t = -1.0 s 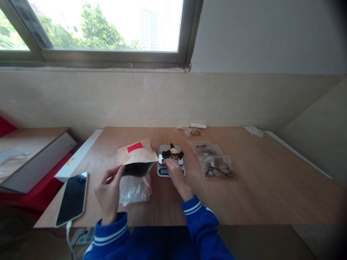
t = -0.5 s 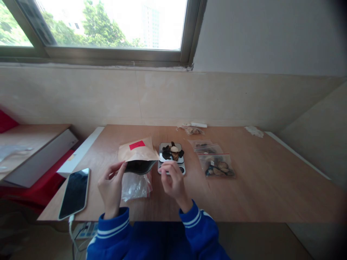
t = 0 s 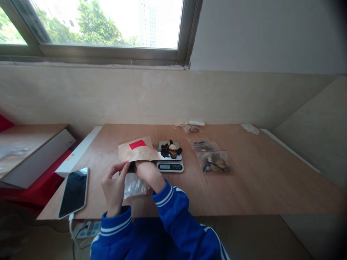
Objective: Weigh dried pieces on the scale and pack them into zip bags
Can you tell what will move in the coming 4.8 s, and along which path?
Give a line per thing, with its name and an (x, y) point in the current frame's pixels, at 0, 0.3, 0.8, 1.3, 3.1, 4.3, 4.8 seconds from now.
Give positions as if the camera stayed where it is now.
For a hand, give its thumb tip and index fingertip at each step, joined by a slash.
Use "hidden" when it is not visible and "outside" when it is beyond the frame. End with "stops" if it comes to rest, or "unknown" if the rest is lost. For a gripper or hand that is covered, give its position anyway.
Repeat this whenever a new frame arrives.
brown paper pouch with red label: (138, 151) (139, 151) (138, 150) (138, 152) (144, 151) (134, 134) (134, 134)
left hand: (128, 164)/(127, 164) (130, 164)/(129, 165) (129, 163)/(128, 164) (130, 163)/(128, 163) (137, 162)/(134, 164) (148, 170)/(148, 173) (149, 171)/(149, 180)

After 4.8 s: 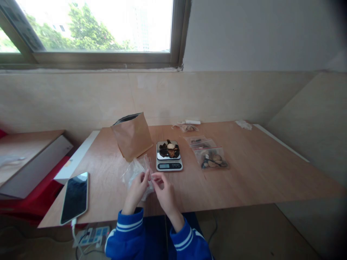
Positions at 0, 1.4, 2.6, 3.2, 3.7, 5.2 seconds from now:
clear zip bag: (137, 176) (148, 151) (154, 156) (152, 158) (152, 161) (154, 165)
bunch of dark and tan dried pieces: (170, 149) (168, 149) (164, 148) (163, 147) (166, 147) (156, 157)
left hand: (149, 171)/(150, 180) (151, 155)/(150, 166) (159, 160)/(160, 172) (153, 160)/(155, 172) (153, 160)/(154, 172) (151, 162)/(153, 173)
right hand: (154, 180)/(152, 177) (170, 152)/(178, 143) (156, 151)/(158, 142) (160, 149)/(164, 139) (163, 148)/(163, 146) (155, 144)/(153, 140)

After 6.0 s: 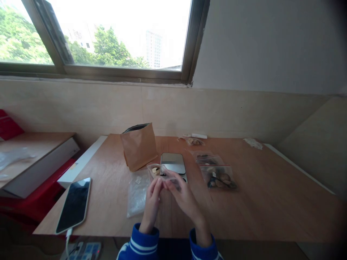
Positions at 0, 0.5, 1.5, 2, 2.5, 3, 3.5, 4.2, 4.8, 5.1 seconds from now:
clear zip bag: (164, 178) (184, 188) (179, 192) (179, 194) (177, 194) (177, 194) (179, 195) (178, 198) stops
bunch of dark and tan dried pieces: (163, 177) (183, 191) (177, 197) (177, 197) (176, 196) (176, 196) (177, 199) (177, 200) stops
left hand: (161, 179)/(165, 185) (162, 179)/(163, 171) (162, 180)/(165, 181) (161, 183)/(162, 183) (162, 180)/(161, 182) (164, 182)/(164, 183) (165, 183)/(165, 183) (169, 187)/(167, 188) (172, 190)/(171, 190) (172, 189)/(171, 189)
right hand: (168, 182)/(165, 171) (204, 180)/(191, 182) (201, 184)/(194, 185) (199, 186)/(196, 186) (196, 185)/(193, 184) (193, 185)/(191, 185) (194, 185)/(192, 184) (192, 186)/(191, 187) (188, 187)/(186, 185) (188, 186)/(186, 185)

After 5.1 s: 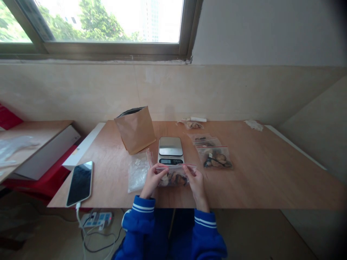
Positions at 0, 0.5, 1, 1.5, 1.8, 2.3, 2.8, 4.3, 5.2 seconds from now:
right hand: (184, 166)/(183, 165) (183, 167)/(182, 166) (182, 168)/(181, 165) (183, 168)/(181, 166) (182, 168)/(181, 166) (182, 167)/(180, 166) (179, 169)/(177, 164) (176, 169)/(176, 169) (176, 167)/(175, 168)

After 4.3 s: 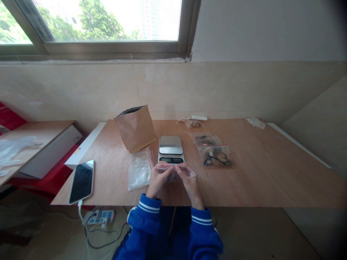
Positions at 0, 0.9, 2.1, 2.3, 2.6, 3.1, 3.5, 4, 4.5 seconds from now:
left hand: (174, 167)/(172, 169) (174, 166)/(172, 171) (155, 159)/(166, 165) (154, 159)/(166, 164) (152, 159)/(163, 164) (162, 163)/(165, 167) (162, 162)/(165, 165) (159, 161)/(161, 166) (161, 162)/(162, 168)
right hand: (176, 167)/(176, 168) (176, 166)/(175, 166) (190, 162)/(180, 164) (193, 162)/(181, 165) (200, 162)/(188, 167) (200, 162)/(189, 167) (199, 162)/(190, 166) (197, 163)/(187, 166) (201, 165)/(190, 168)

